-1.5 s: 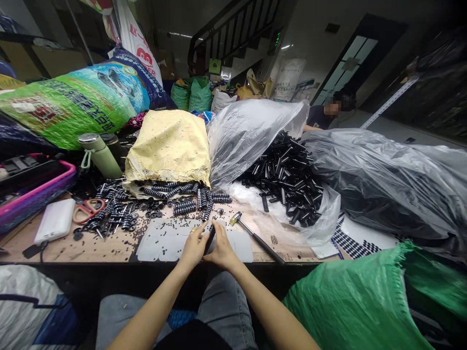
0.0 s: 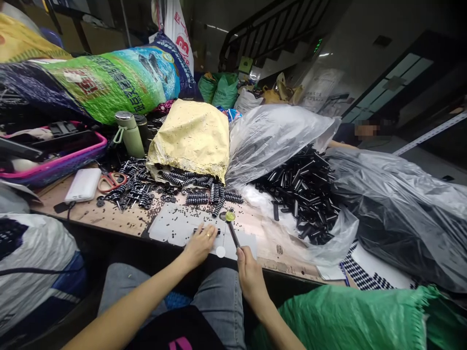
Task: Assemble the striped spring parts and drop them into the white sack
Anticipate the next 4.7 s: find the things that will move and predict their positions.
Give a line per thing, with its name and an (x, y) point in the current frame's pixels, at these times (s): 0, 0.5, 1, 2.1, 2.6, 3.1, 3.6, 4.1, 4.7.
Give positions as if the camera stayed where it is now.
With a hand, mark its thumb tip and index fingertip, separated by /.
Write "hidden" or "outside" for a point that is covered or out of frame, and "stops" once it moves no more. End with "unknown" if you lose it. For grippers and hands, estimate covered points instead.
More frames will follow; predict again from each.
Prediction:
small hammer: (236, 240) (216, 244) (252, 239) (266, 248) stops
striped spring part: (212, 233) (208, 231) outside hidden hidden hidden hidden hidden hidden
striped spring part: hidden hidden hidden (175, 179) (212, 213) (199, 229) (205, 234) (201, 239) (212, 232)
black plastic strip: hidden hidden hidden (283, 207) (221, 219) (217, 233) (209, 234) (204, 238) (215, 231)
left hand: (212, 243)/(218, 230) (211, 235)/(217, 227) outside (179, 179)/(178, 178) (227, 215)/(220, 215) (208, 208)/(213, 206) (214, 215)/(217, 221) (211, 221)/(213, 231) (209, 236)/(216, 225)
right hand: (239, 251)/(236, 259) (227, 250)/(223, 257) (255, 241)/(257, 246) (280, 204)/(275, 208) (214, 244)/(224, 205) (207, 262)/(223, 211) (202, 258)/(216, 212) (196, 260)/(212, 220) (214, 243)/(222, 222)

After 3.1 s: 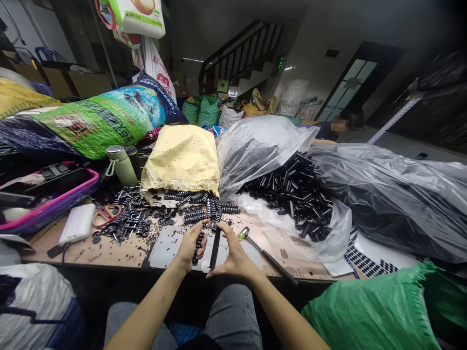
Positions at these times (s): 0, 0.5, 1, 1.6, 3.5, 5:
striped spring part: (198, 247) (204, 251) (201, 257) (213, 248) outside hidden
black plastic strip: (215, 247) (208, 250) (205, 255) (216, 246) hidden hidden
left hand: (203, 224)/(209, 221) (210, 230)/(214, 235) (210, 236)/(212, 246) (211, 253)/(217, 240) (21, 280)/(23, 261) (168, 193)/(173, 195)
right hand: (209, 280)/(218, 224) (204, 276)/(211, 227) (200, 280)/(210, 235) (217, 259)/(221, 236) unknown

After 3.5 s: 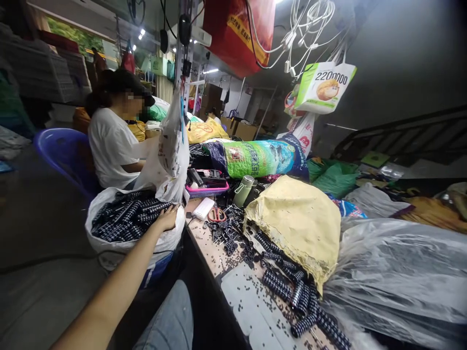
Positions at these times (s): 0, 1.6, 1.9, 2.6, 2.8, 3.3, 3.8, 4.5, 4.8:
striped spring part: hidden hidden (259, 235) (271, 314) (287, 315) (279, 330) (287, 325) (283, 319) (274, 321)
black plastic strip: hidden hidden hidden outside outside (299, 339) (293, 346) outside outside
left hand: (176, 221)/(181, 212) (263, 238)/(265, 243) (259, 240)/(260, 243) (277, 325)/(275, 323) (297, 323)/(295, 324) (308, 344)/(291, 335) (303, 335)/(293, 331) (283, 321)/(281, 311) (284, 297)/(288, 301)

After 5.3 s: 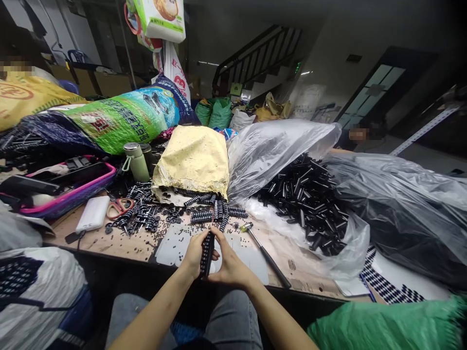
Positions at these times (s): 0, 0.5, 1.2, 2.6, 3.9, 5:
small hammer: (265, 254) (265, 254) (242, 267) (260, 248) (264, 255) (264, 255)
striped spring part: hidden hidden hidden (185, 203) (204, 227) (199, 251)
black plastic strip: hidden hidden hidden hidden (216, 231) (203, 247)
left hand: (209, 229)/(215, 236) (217, 250)/(217, 237) (204, 254)/(216, 245) (193, 201)/(192, 200) (219, 226)/(213, 227) (205, 229)/(211, 230)
right hand: (208, 279)/(213, 229) (209, 268)/(215, 236) (249, 273)/(247, 282) (262, 262)/(264, 259) (210, 248)/(217, 209) (199, 269)/(205, 224)

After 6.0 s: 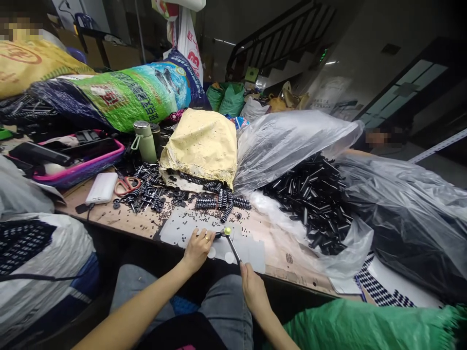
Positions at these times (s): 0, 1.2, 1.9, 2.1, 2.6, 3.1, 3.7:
small hammer: (238, 259) (265, 246) (271, 254) stops
striped spring part: hidden hidden (207, 215) (214, 215) (231, 227) (220, 231) (218, 240)
black plastic strip: hidden hidden hidden (283, 200) (238, 223) (229, 237) (223, 239)
left hand: (209, 243)/(218, 234) (153, 189)/(151, 185) (214, 218)/(211, 217) (222, 216)/(220, 215) (236, 225)/(240, 224) (228, 213)/(230, 211) (227, 222)/(231, 226)
right hand: (242, 265)/(242, 276) (268, 253)/(272, 256) (287, 204)/(284, 206) (279, 200)/(279, 202) (245, 214)/(232, 223) (219, 261)/(237, 215) (214, 257)/(228, 221)

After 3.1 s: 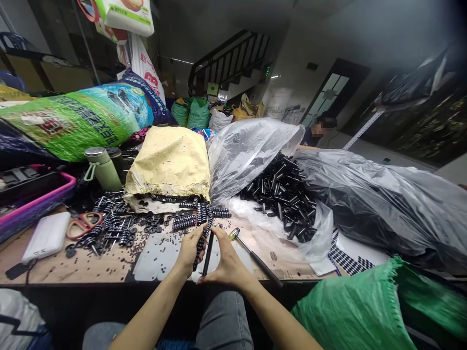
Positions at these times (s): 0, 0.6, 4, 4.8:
small hammer: (255, 257) (255, 257) (242, 247) (249, 248)
striped spring part: (198, 250) (199, 260) hidden hidden
left hand: (204, 229)/(207, 225) (206, 238)/(210, 240) (156, 195)/(155, 197) (203, 243)/(205, 234)
right hand: (201, 283)/(212, 228) (198, 280)/(206, 236) (242, 250)/(245, 253) (245, 223)/(244, 224)

